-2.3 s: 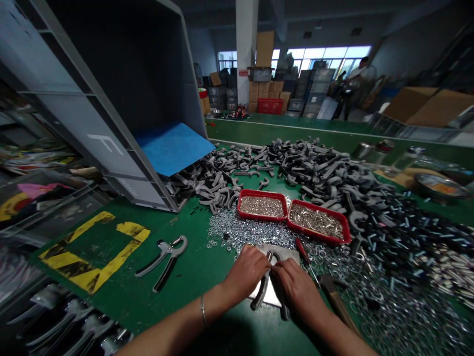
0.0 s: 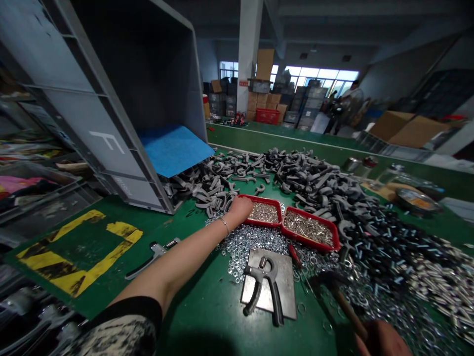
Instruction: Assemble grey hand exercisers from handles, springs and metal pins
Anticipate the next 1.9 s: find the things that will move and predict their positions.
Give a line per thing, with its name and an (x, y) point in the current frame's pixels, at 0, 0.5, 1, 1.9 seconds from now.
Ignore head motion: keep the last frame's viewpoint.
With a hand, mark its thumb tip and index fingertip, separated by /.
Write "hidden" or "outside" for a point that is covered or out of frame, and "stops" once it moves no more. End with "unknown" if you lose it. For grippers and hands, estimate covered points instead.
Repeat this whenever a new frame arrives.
wooden-handled hammer: hidden (284, 281) (299, 285) (311, 283)
left hand: (256, 208)/(254, 204) (250, 203)/(251, 205) (267, 250)/(267, 252) (271, 259)/(269, 259)

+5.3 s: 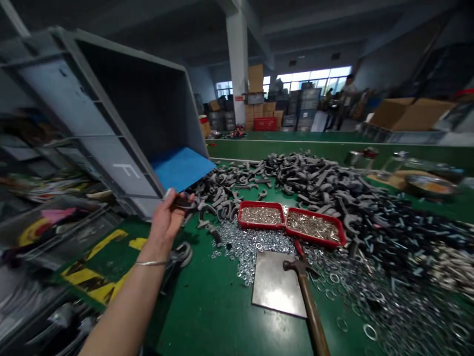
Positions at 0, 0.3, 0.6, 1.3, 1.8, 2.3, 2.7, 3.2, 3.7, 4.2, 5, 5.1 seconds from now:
grey exerciser handle with spring slot: (182, 204) (230, 260) (231, 252) (242, 273) (242, 276) (247, 290) (245, 302) (263, 277) (273, 329) (262, 275) (270, 288) (271, 285)
steel coil spring: hidden (336, 284) (251, 298) (259, 288) (260, 292) (265, 296) (267, 300) (279, 280) (279, 305) (263, 264) stops
left hand: (176, 192)/(178, 193) (226, 260)/(234, 255) (234, 260)/(239, 261) (236, 265)/(245, 263) (250, 273)/(252, 273) (263, 291)/(262, 286) (261, 300)/(262, 290) (265, 289)/(266, 269) (282, 316)/(282, 321) (273, 268)/(269, 274) (277, 271)/(278, 264) (276, 267)/(278, 264)

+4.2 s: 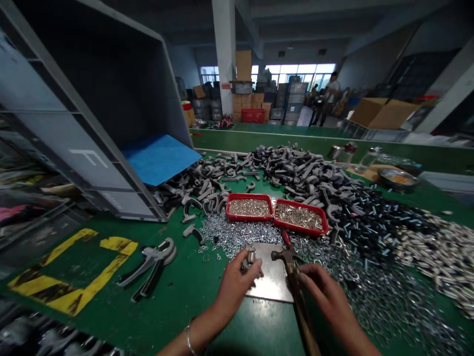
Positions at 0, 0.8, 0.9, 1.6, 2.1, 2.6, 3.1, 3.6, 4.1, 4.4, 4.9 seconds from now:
grey exerciser handle with spring slot: (250, 267) (259, 279) (259, 276) (266, 276) (263, 277) (258, 277) (258, 279) (251, 283) (250, 284) (250, 289) (253, 289)
steel coil spring: (251, 256) (254, 259) (253, 257) (263, 258) (257, 254) (251, 250) (254, 262) (249, 272) (246, 269) (245, 277) (251, 275)
black adjustment screw: hidden hidden hidden (355, 225) (280, 276) (271, 277) (267, 280) (258, 288) stops
left hand: (261, 259)/(257, 265) (265, 262)/(266, 255) (264, 258)/(266, 255) (273, 259)/(274, 269) (264, 254)/(269, 259) (259, 254)/(263, 256) (259, 263)/(261, 264) (256, 274)/(257, 276) (252, 271)/(252, 275) (253, 276)/(255, 280) (258, 278)/(257, 282)
right hand: (297, 274)/(294, 272) (272, 292)/(265, 272) (281, 289)/(271, 270) (352, 226)/(354, 225) (284, 283)/(278, 275) (275, 285)/(272, 275) (267, 284)/(265, 286) (258, 289)/(257, 292) (258, 283)/(253, 309) (261, 287)/(256, 318) (257, 297)/(259, 310)

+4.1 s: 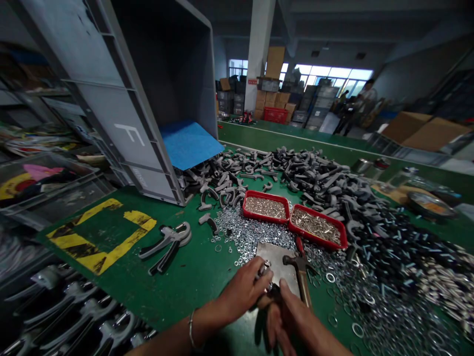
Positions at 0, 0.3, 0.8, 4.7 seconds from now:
grey exerciser handle with spring slot: (267, 285) (267, 290) (269, 290) (279, 267)
steel coil spring: (263, 269) (263, 277) (268, 276) (292, 265)
black adjustment screw: (274, 291) (274, 296) (275, 293) (279, 278)
left hand: (270, 272)/(269, 276) (272, 277)/(273, 282) (276, 280)/(274, 284) (280, 254)/(280, 257)
right hand: (276, 285)/(267, 309) (279, 290)/(269, 319) (275, 299)/(272, 312) unknown

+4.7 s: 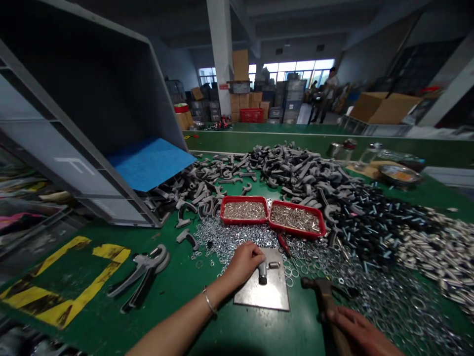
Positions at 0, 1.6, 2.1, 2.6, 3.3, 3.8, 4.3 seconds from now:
grey exerciser handle with spring slot: (262, 270) (257, 269) (258, 279) (259, 291) (263, 330) (272, 335) (259, 292)
steel coil spring: (274, 265) hidden hidden (266, 265) (263, 281) (267, 276) (271, 273)
grey hooked exerciser handle: hidden hidden (217, 196) (222, 263) (250, 288) (260, 319) (253, 273)
black adjustment screw: (263, 281) (270, 294) stops
left hand: (261, 257)/(261, 260) (207, 206)/(210, 202) (218, 187)/(221, 188) (223, 236)/(229, 238) (252, 289)/(256, 280) outside/(260, 319) (272, 245)/(268, 242)

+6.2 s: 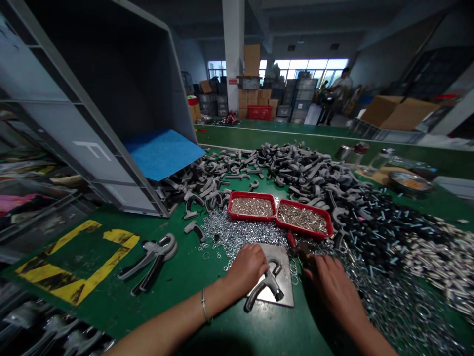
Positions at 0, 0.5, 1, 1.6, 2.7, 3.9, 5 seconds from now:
wooden-handled hammer: (310, 263) (316, 267) (301, 274) (295, 281) (299, 268) stops
grey exerciser handle with spring slot: (264, 285) (269, 285) (270, 284) (271, 288) (253, 276) stops
steel coil spring: (277, 269) (277, 268) hidden hidden (259, 253) stops
grey hooked exerciser handle: (265, 262) (267, 254) (269, 256) (265, 264) (271, 279) stops
black adjustment screw: (279, 296) (278, 295) (279, 294) (279, 297) hidden (244, 260) (244, 260)
left hand: (268, 265)/(264, 267) (272, 268)/(268, 271) (269, 264)/(266, 267) (266, 287)/(262, 247) (258, 276)/(255, 257) (242, 202)/(246, 204) (237, 252)/(239, 252)
right hand: (306, 270)/(306, 265) (317, 278)/(314, 273) (306, 284)/(306, 290) (298, 290)/(297, 298) (281, 243)/(282, 245) (273, 215)/(273, 219) (259, 209)/(261, 204)

